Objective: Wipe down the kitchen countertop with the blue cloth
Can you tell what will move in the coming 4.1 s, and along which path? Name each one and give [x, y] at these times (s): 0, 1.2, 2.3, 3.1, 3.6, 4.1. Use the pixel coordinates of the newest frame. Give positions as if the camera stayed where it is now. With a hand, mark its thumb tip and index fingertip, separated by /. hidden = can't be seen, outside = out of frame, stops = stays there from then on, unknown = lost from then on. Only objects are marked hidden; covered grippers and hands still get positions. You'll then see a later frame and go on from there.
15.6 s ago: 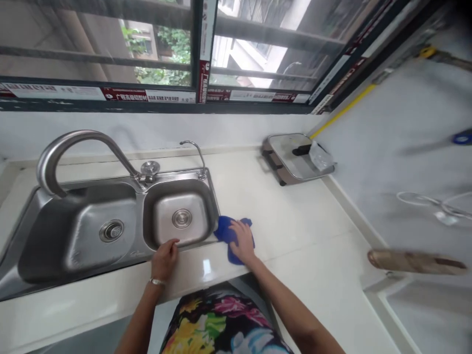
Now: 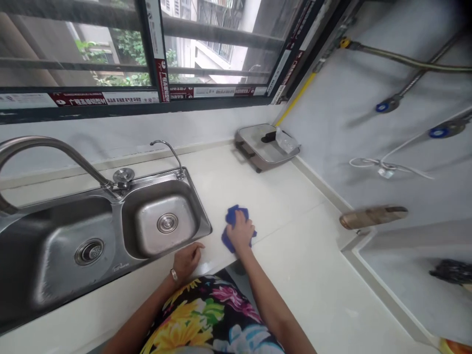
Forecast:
blue cloth: [237, 227] [292, 314] [282, 275] [221, 246] [254, 229] [308, 247]
right hand: [232, 226]/[237, 212] [286, 322]/[288, 299] [280, 273]/[282, 257] [219, 246]/[223, 230] [255, 227]/[259, 216] [309, 241]/[320, 238]

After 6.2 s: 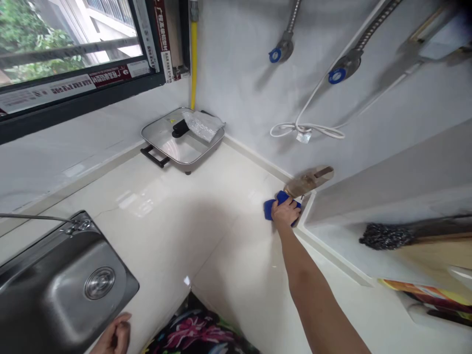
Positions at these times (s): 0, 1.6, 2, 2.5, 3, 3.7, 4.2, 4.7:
blue cloth: [280, 208] [213, 179] [193, 218] [174, 286] [181, 291] outside [147, 319] [165, 301]
right hand: [277, 201]/[289, 200] [206, 177]/[212, 167] [188, 219]/[191, 203] [173, 291]/[163, 273] [179, 294]/[166, 280] outside [143, 324]/[127, 313] [162, 303]/[149, 289]

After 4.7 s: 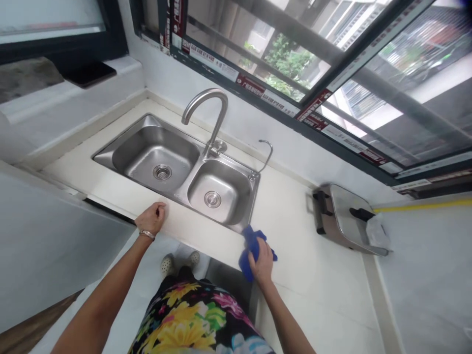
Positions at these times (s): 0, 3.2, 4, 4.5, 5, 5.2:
blue cloth: [254, 253] [137, 221] [229, 249] [257, 223] [264, 186] [263, 187]
right hand: [251, 251]/[257, 237] [129, 227]/[122, 210] [229, 256]/[219, 241] [254, 226]/[248, 214] [262, 183]/[266, 177] [260, 186]/[264, 178]

